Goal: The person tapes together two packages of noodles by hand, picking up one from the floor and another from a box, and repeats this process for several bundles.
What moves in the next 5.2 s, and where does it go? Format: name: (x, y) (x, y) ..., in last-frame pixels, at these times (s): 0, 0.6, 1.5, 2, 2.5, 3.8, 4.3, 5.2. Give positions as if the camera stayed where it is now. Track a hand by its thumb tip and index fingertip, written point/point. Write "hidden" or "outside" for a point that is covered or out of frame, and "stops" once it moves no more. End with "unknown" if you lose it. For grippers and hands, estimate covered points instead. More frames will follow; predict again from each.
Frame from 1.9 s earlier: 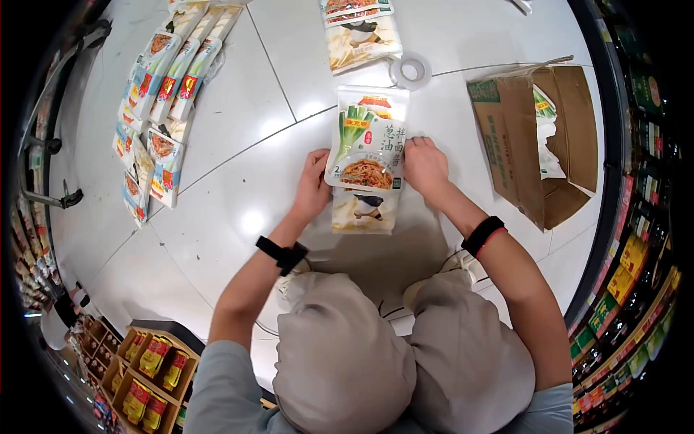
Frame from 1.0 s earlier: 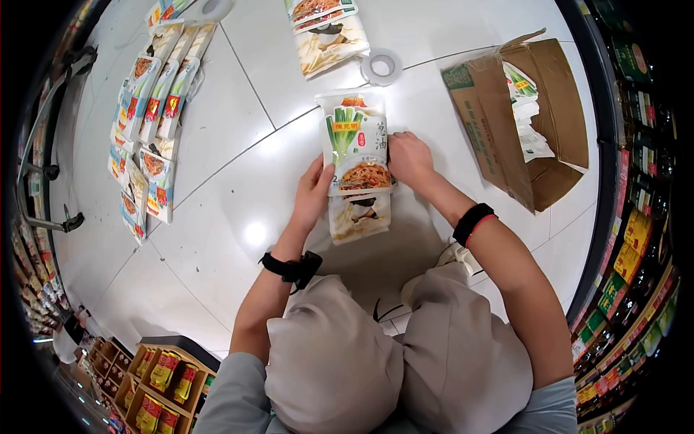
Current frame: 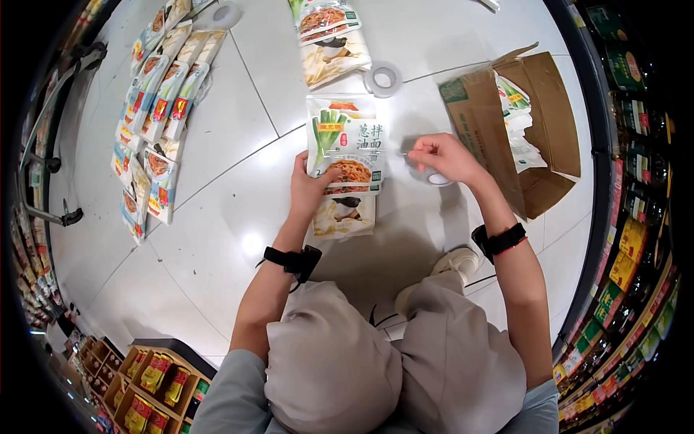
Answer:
white noodle pack with scallion sauce pouch: (346, 166) (346, 165) (375, 169) (369, 160) (371, 157) (333, 139) (337, 136) (341, 136)
clear tape roll: (436, 174) (440, 181) (424, 184) (447, 168) (469, 145) (389, 187) (380, 212) (379, 205)
left hand: (338, 168)/(318, 152) (337, 165)/(320, 150) (354, 170)/(357, 142) (336, 168)/(357, 146) (325, 159)/(356, 132) (359, 177)/(357, 176) (342, 156)/(337, 151) (343, 189)/(356, 156)
right hand: (411, 153)/(422, 161) (423, 166)/(426, 172) (403, 158)/(389, 148) (435, 145)/(431, 146) (454, 125)/(452, 123) (369, 156)/(372, 170) (366, 184)/(372, 198) (361, 174)/(365, 184)

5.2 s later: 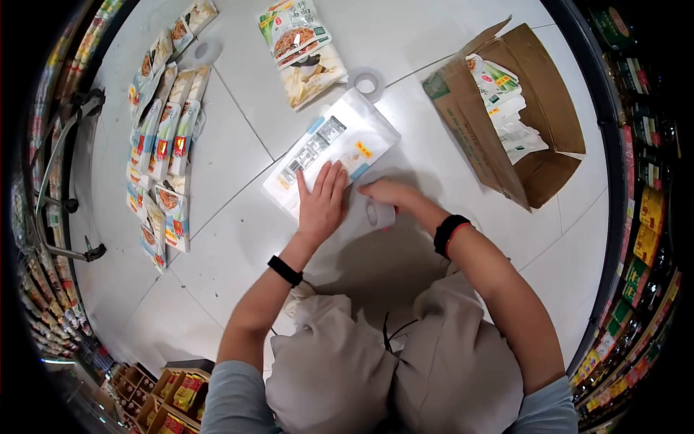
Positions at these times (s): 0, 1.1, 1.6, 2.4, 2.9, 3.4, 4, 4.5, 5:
white noodle pack with scallion sauce pouch: (331, 152) (353, 193) (362, 192) (381, 199) (350, 183) (336, 196) (334, 194) (328, 189) (328, 187)
clear tape roll: (381, 214) (393, 205) (407, 192) (401, 194) (398, 195) (386, 213) (378, 212) (368, 220) (374, 226)
left hand: (341, 203)/(347, 169) (326, 202)/(324, 180) (335, 190)/(335, 182) (331, 188)/(354, 180) (341, 184)/(377, 182) (339, 204)/(364, 193) (335, 209)/(359, 200) (258, 228)/(263, 240) (336, 207)/(329, 204)
right hand: (358, 186)/(365, 195) (388, 218)/(389, 201) (397, 194)/(399, 178) (387, 184)/(380, 170) (374, 165)/(373, 169) (370, 192)/(373, 191) (368, 196)/(356, 184) (355, 206)/(353, 191) (365, 209)/(370, 203)

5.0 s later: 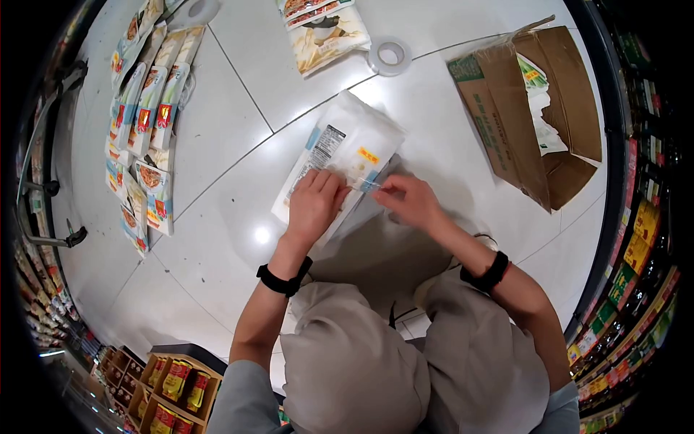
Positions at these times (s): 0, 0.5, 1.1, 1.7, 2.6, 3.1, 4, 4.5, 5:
white noodle pack with scallion sauce pouch: (337, 166) (345, 171) (340, 191) (370, 173) (368, 187) (385, 172) (382, 179) (364, 177) (378, 199)
clear tape roll: (395, 216) (401, 225) (431, 207) (431, 207) (439, 189) (442, 196) (434, 189) (456, 174) (427, 204)
left hand: (346, 190)/(339, 186) (346, 183)/(306, 149) (307, 177)/(347, 173) (318, 164)/(341, 167) (331, 179)/(347, 182) (362, 187)/(367, 179) (347, 180)/(364, 177) (343, 176)/(346, 169) (340, 188)/(375, 187)
right hand: (379, 194)/(383, 187) (380, 199)/(389, 204) (400, 193)/(390, 160) (393, 173)/(391, 166) (416, 171)/(412, 163) (403, 166)/(398, 157) (401, 158)/(398, 129) (429, 158)/(427, 132) (397, 174)/(379, 150)

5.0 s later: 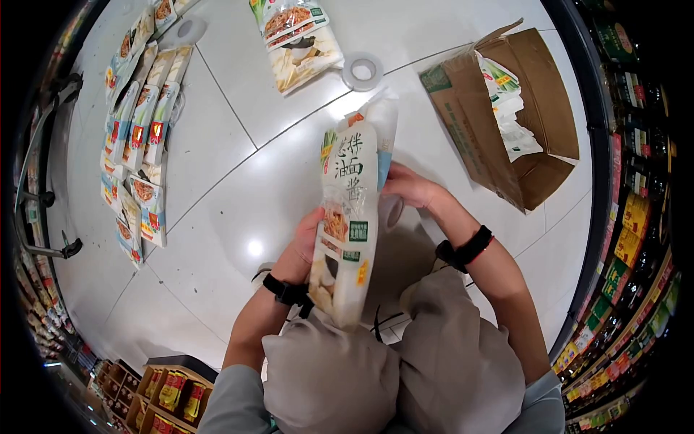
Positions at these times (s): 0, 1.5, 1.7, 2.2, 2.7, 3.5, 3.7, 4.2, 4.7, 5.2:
white noodle pack with scallion sauce pouch: (352, 208) (350, 198) (347, 186) (331, 180) (361, 171) (283, 147) (276, 153) (226, 139) (324, 165) (356, 174)
clear tape roll: (390, 210) (394, 203) (402, 194) (416, 185) hidden hidden hidden hidden hidden hidden
left hand: (317, 199)/(350, 197) (329, 191)/(357, 198) (308, 191)/(332, 190) (308, 190)/(319, 186) (325, 181)/(346, 166) (302, 160)/(343, 125) (296, 165)/(338, 130) (232, 151)/(257, 111) (301, 183)/(299, 159) (333, 170)/(336, 165)
right hand: (368, 184)/(353, 162) (364, 175)/(354, 149) (365, 171)/(363, 146) (401, 171)/(401, 170) (356, 152)/(337, 136) (320, 157)/(326, 142) (321, 171)/(327, 154) (381, 204)/(374, 196) (384, 168)/(383, 147) (367, 164)/(361, 154)

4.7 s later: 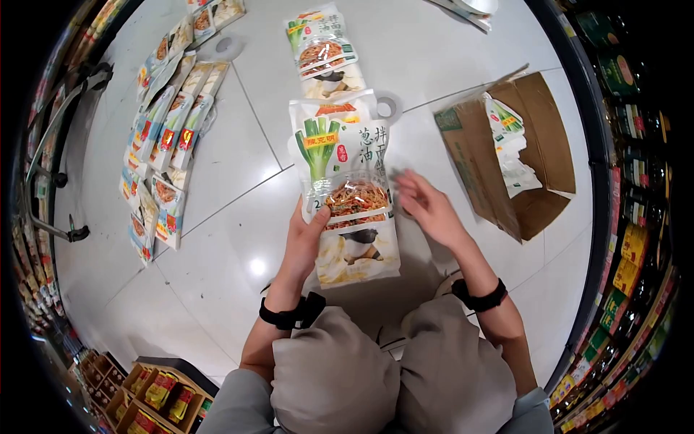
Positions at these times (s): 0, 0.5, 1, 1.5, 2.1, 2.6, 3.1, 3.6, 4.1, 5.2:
white noodle pack with scallion sauce pouch: (347, 190) (373, 201) (369, 209) (371, 202) (376, 221) (376, 211) (379, 208) (358, 185) (314, 194) (309, 192)
left hand: (327, 203)/(325, 183) (353, 195)/(355, 192) (338, 178)/(342, 192) (334, 183)/(346, 192) (341, 184)/(359, 190) (329, 169)/(355, 180) (352, 204)/(349, 197) (371, 213)/(342, 171) (297, 189)/(293, 183) (316, 196)/(319, 187)
right hand: (398, 198)/(397, 179) (383, 193)/(378, 183) (399, 179)/(382, 183) (411, 166)/(391, 165) (404, 157)/(390, 165) (386, 211)/(385, 194) (392, 205)/(388, 193) (358, 224)/(381, 174) (360, 195)/(361, 174) (325, 177)/(328, 175)

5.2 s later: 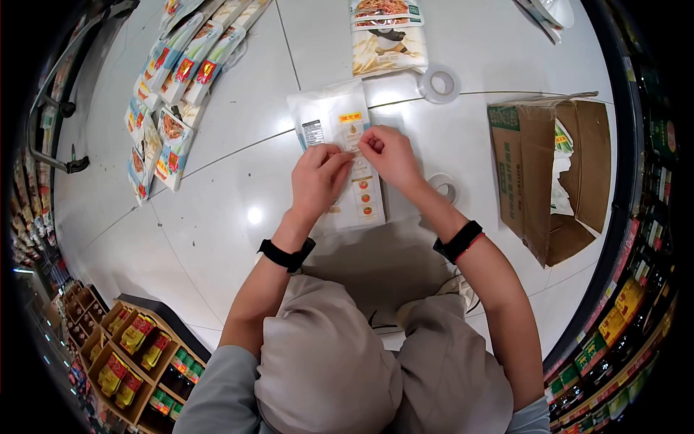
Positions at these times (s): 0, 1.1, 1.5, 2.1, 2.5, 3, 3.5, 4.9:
white noodle pack with scallion sauce pouch: (338, 155) (341, 156) (338, 158) (337, 156) (267, 170) (374, 128) (400, 64) (164, 75)
left hand: (346, 161)/(352, 152) (354, 161)/(345, 155) (335, 166)/(330, 161) (324, 176)/(300, 166) (256, 182)/(255, 178) (338, 122)/(351, 119) (375, 63)/(383, 65) (124, 140)/(126, 110)
right hand: (360, 142)/(365, 140) (375, 156)/(372, 149) (361, 174)/(347, 159) (363, 173)/(360, 156) (328, 171)/(326, 148) (410, 101)/(387, 102) (421, 91)/(424, 64) (555, 209)/(551, 195)

